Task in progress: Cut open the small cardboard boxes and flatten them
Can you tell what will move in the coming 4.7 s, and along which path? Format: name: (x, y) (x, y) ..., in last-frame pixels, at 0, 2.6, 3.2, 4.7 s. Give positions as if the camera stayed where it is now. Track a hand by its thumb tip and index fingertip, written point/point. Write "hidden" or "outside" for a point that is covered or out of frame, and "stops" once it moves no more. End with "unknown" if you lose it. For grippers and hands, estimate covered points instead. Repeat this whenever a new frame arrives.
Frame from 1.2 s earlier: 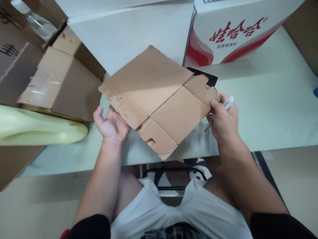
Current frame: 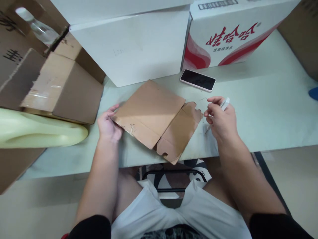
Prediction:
flattened brown cardboard box: (157, 119) hidden (143, 99) (147, 103)
white utility knife: (220, 112) (214, 114) (214, 115) (203, 116)
right hand: (207, 107)/(209, 102) (201, 110)/(202, 107) (201, 110)/(201, 108) (191, 114)/(189, 114)

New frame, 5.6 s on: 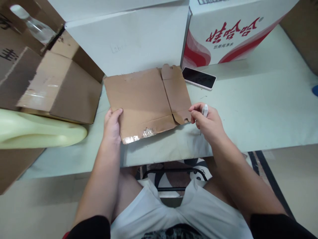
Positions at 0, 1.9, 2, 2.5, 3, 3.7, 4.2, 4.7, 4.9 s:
flattened brown cardboard box: (148, 103) (152, 102) (155, 104) (157, 86) (158, 136) (166, 106) outside outside outside
white utility knife: (204, 115) (207, 114) (210, 111) (215, 115) (216, 117) (217, 120) outside outside (283, 100)
left hand: (124, 110)/(119, 107) (125, 110)/(127, 109) (125, 112)/(125, 109) (121, 112)/(110, 102) (112, 114)/(109, 109) (124, 108)/(124, 111) (125, 108)/(129, 111) (136, 114)/(138, 114) (132, 113)/(135, 113)
right hand: (191, 113)/(190, 112) (192, 108)/(190, 99) (196, 105)/(195, 97) (194, 112)/(196, 112) (191, 116)/(197, 112) (199, 114)/(199, 114) outside outside (255, 83)/(258, 88)

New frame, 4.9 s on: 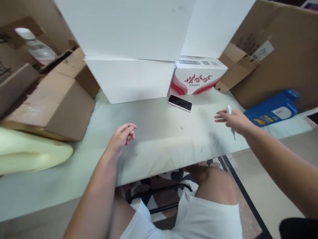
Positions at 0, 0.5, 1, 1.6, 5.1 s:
white utility knife: (231, 119) (87, 118) (59, 112) (172, 132) (198, 135)
small taped brown cardboard box: (52, 106) (52, 106) (64, 112) (141, 134) (177, 154)
left hand: (135, 127)/(136, 128) (122, 127)/(120, 132) (127, 139)/(123, 145) (68, 124)/(52, 117) (154, 139)/(155, 126)
right hand: (216, 109)/(219, 112) (86, 121)/(65, 121) (73, 114)/(66, 120) (157, 134)/(161, 142) (183, 130)/(185, 133)

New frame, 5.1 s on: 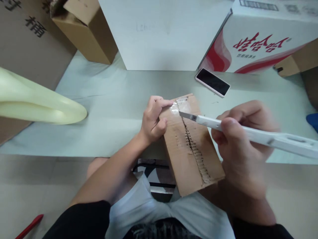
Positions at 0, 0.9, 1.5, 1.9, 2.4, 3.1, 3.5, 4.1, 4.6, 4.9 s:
white utility knife: (248, 134) (221, 137) (219, 136) (214, 137) (213, 137) (216, 139) stops
right hand: (221, 118)/(219, 123) (190, 126)/(192, 126) (193, 127)/(192, 127) (192, 128)/(191, 130) (191, 131)/(192, 130) (193, 133)/(196, 133) stops

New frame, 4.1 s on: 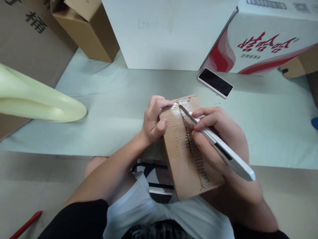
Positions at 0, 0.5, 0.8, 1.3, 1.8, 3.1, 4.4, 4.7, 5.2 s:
white utility knife: (218, 144) (219, 145) (218, 145) (219, 145) (240, 149) (210, 150) (210, 149) (212, 151) (214, 154)
right hand: (193, 135)/(197, 136) (194, 134)/(198, 136) (194, 135)/(197, 136) (194, 135)/(197, 136) (209, 133)/(213, 138) (192, 133)/(190, 139) (191, 136)/(190, 139) (192, 136)/(191, 141) (193, 136)/(192, 142)

